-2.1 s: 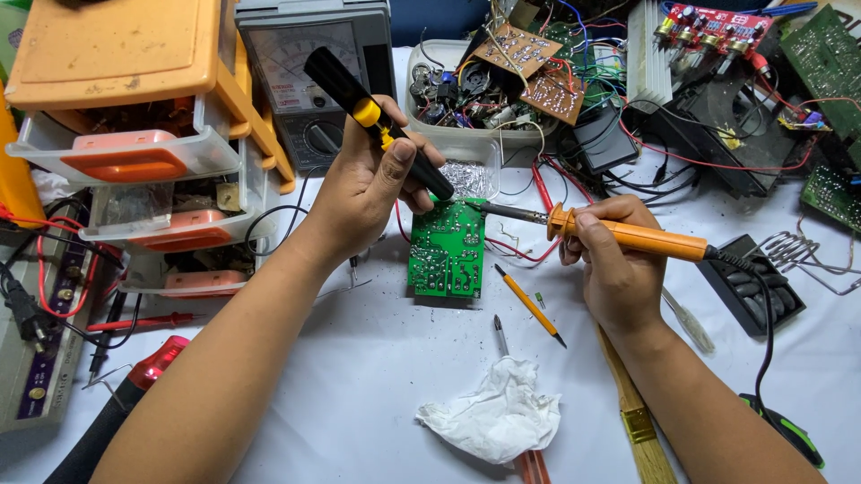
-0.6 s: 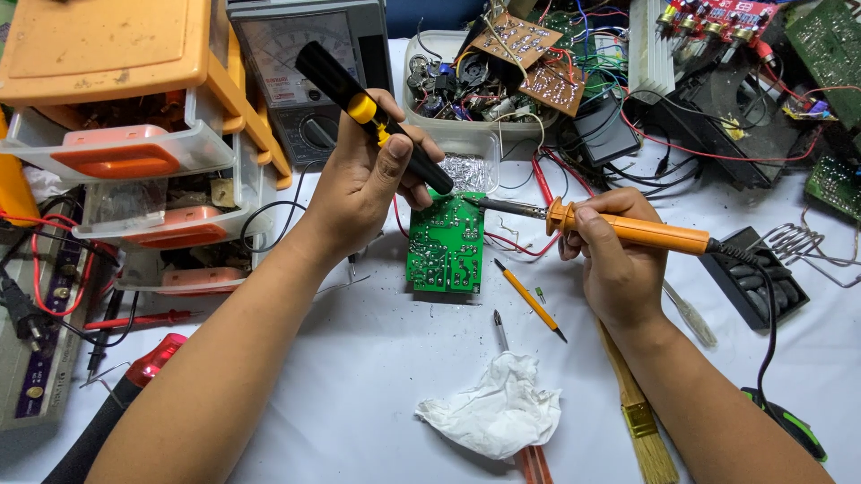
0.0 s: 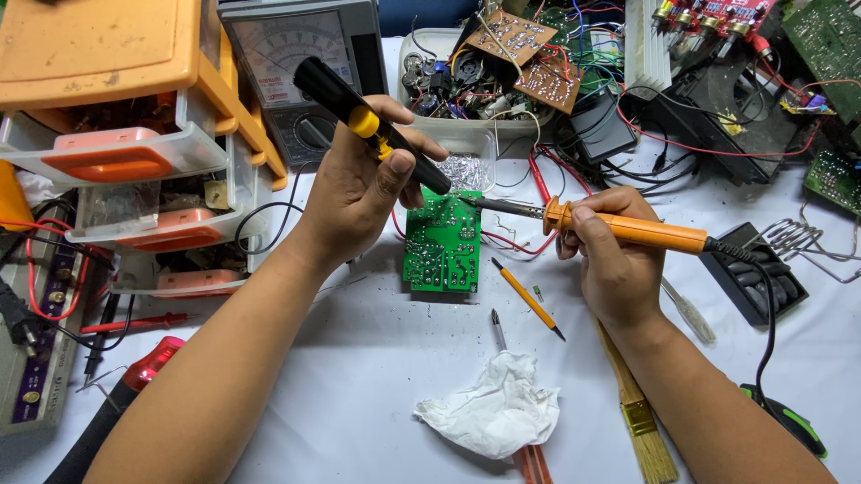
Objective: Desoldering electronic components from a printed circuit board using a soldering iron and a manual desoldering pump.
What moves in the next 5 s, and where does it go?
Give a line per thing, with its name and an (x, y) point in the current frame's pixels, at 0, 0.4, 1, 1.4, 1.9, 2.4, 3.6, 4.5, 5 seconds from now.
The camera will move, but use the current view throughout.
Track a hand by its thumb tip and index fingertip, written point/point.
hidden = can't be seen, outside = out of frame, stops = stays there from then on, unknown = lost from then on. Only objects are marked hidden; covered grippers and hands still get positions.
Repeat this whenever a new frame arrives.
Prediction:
black and yellow desoldering pump: (378, 132) (381, 136) (388, 143) (392, 146) (398, 150) (394, 147) (369, 73) (353, 54) (358, 84)
left hand: (407, 159)/(405, 125) (411, 163)/(406, 134) (420, 171)/(416, 143) (423, 175)/(416, 146) (428, 176)/(424, 152) (419, 167)/(412, 143) outside/(371, 76) (375, 54)/(380, 51) (353, 87)/(384, 61)

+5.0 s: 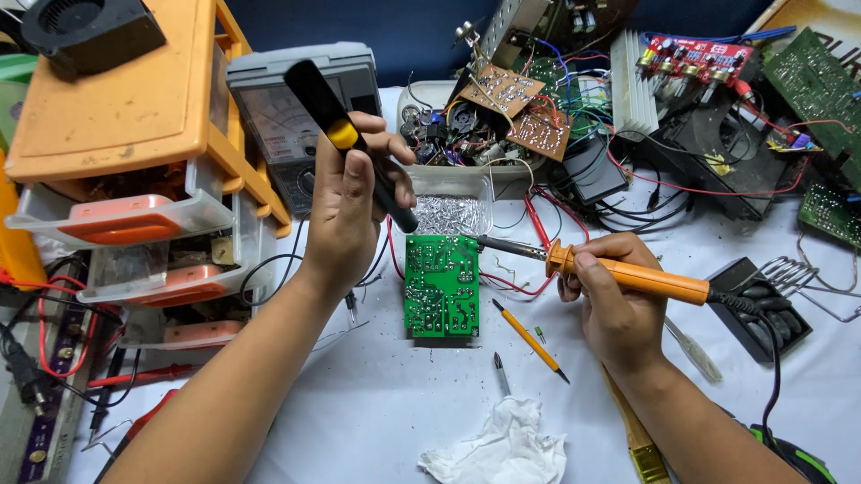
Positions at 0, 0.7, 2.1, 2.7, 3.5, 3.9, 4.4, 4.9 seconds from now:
black and yellow desoldering pump: (355, 151) (371, 173) (396, 189) (402, 192) (352, 160) (331, 178) (332, 171) (331, 166)
left hand: (351, 155)/(379, 127) (387, 186)/(400, 164) (419, 205)/(424, 178) (428, 206)/(432, 184) (357, 156)/(359, 126) (211, 167)/(331, 186) (307, 154)/(339, 165) (308, 154)/(349, 164)

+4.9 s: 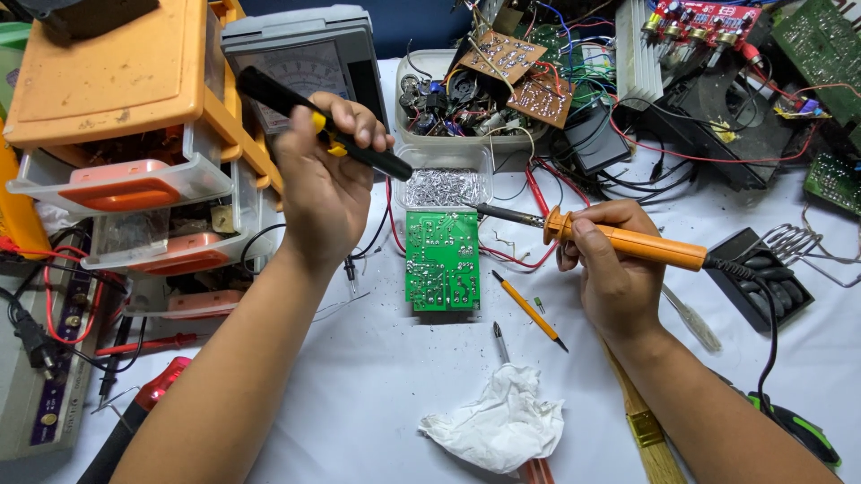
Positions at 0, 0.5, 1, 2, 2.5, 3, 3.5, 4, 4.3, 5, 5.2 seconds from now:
black and yellow desoldering pump: (328, 126) (389, 181) (391, 201) (379, 198) (380, 197) (367, 138) (361, 133) (389, 144) (397, 147) stops
left hand: (305, 112)/(346, 125) (407, 194)/(404, 175) (412, 224)/(405, 204) (414, 223)/(403, 213) (409, 225)/(398, 213) (384, 136)/(393, 122) (381, 146)/(379, 106) (410, 162)/(412, 131) (419, 164)/(424, 135) stops

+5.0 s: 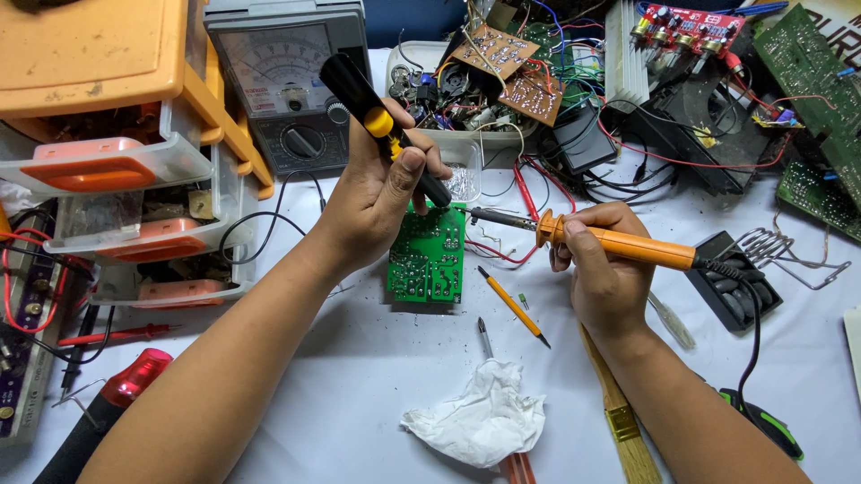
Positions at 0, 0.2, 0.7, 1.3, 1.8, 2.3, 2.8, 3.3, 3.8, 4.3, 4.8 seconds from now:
orange soldering iron: (591, 238) (591, 237) (591, 237) (592, 237) (591, 238) (590, 238) (591, 238) (592, 237) (605, 229) (599, 230) (597, 229)
black and yellow desoldering pump: (389, 134) (389, 135) (387, 133) (387, 137) (395, 142) (399, 144) (397, 143) (404, 148) (368, 125) (378, 102) (394, 78)
left hand: (413, 156)/(416, 126) (412, 151)/(414, 124) (409, 152)/(411, 125) (410, 156)/(412, 127) (418, 159)/(417, 132) (423, 162)/(421, 137) (424, 163)/(423, 137) (423, 161)/(427, 144) (385, 134)/(380, 102) (309, 49)/(390, 93) (375, 17)/(409, 48)
right hand: (575, 222)/(566, 221) (577, 223)/(566, 220) (578, 222)/(566, 218) (576, 222)/(568, 219) (577, 221)/(567, 219) (577, 222)/(568, 220) (576, 221)/(568, 219) (578, 219)/(569, 218) (593, 212)/(588, 216) (588, 211)/(578, 210) (588, 213)/(576, 210)

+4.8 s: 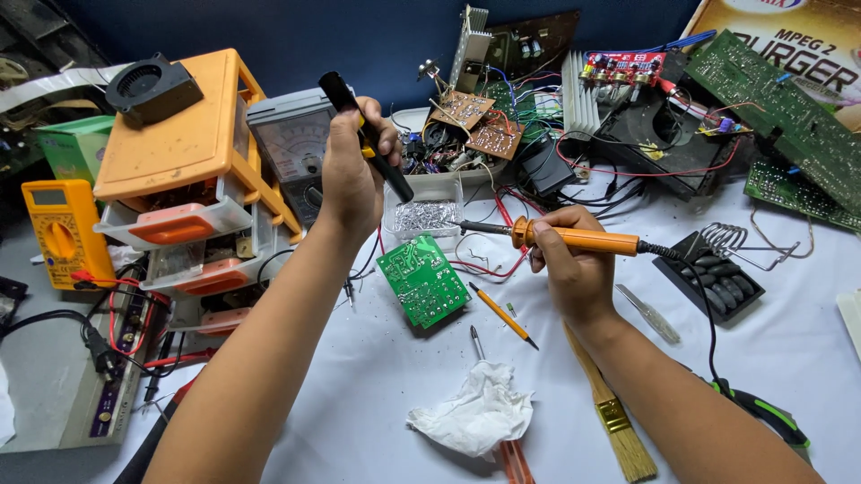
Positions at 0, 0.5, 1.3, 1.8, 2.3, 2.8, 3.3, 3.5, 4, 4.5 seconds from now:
orange soldering iron: (554, 237) (554, 235) (505, 203) (422, 186) (418, 189) (427, 181) (438, 183) (454, 202) (560, 240) (558, 239)
black and yellow desoldering pump: (367, 140) (345, 132) (281, 147) (287, 155) (290, 161) (253, 164) (242, 212) (301, 254) (352, 280) (355, 262)
left hand: (348, 103)/(376, 119) (327, 105)/(352, 113) (227, 120)/(254, 109) (237, 130)/(249, 131) (237, 139)/(255, 141) (194, 137)/(220, 138) (237, 172)/(231, 172) (336, 221)/(339, 207) (379, 268)/(377, 261) (387, 252)/(388, 243)
right hand: (543, 224)/(536, 223) (543, 223)/(537, 224) (475, 208)/(477, 195) (390, 210)/(392, 186) (393, 206)/(390, 189) (410, 192)/(402, 184) (427, 194)/(410, 184) (434, 208)/(419, 204) (525, 246)/(528, 239) (526, 245)/(528, 237)

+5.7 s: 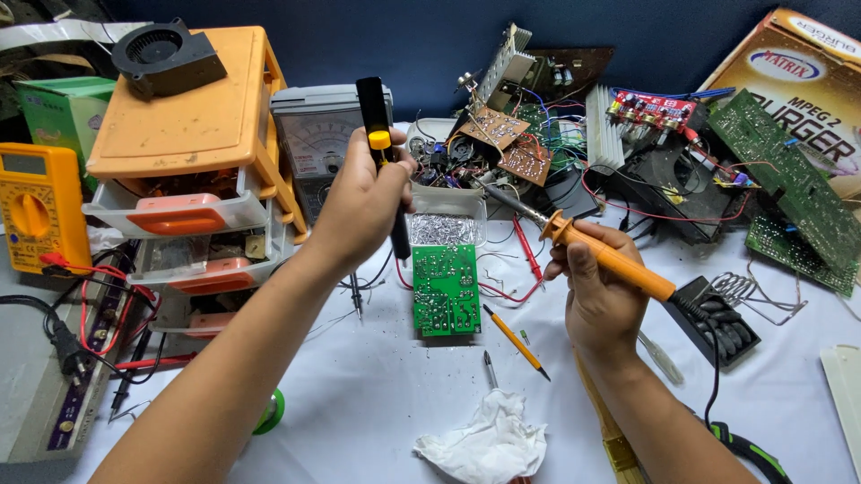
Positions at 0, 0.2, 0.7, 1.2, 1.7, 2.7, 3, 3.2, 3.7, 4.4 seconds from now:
orange soldering iron: (587, 247) (576, 255) (564, 276) (575, 291) (580, 289) (565, 288) (568, 287) (566, 288) (558, 290) (557, 290)
black and yellow desoldering pump: (385, 168) (381, 173) (364, 178) (368, 181) stops
left hand: (406, 167)/(406, 139) (402, 168)/(394, 145) (370, 178)/(362, 132) (379, 193)/(389, 171) (376, 193)/(394, 176) (384, 197)/(400, 184) stops
right hand: (581, 240)/(578, 224) (564, 256)/(570, 236) (548, 273)/(546, 255) (565, 280)/(556, 274) (567, 278)/(557, 275) (555, 276)/(546, 270) (558, 277)/(550, 270) (556, 277)/(548, 272) (549, 280)/(541, 275) (548, 279)/(539, 275)

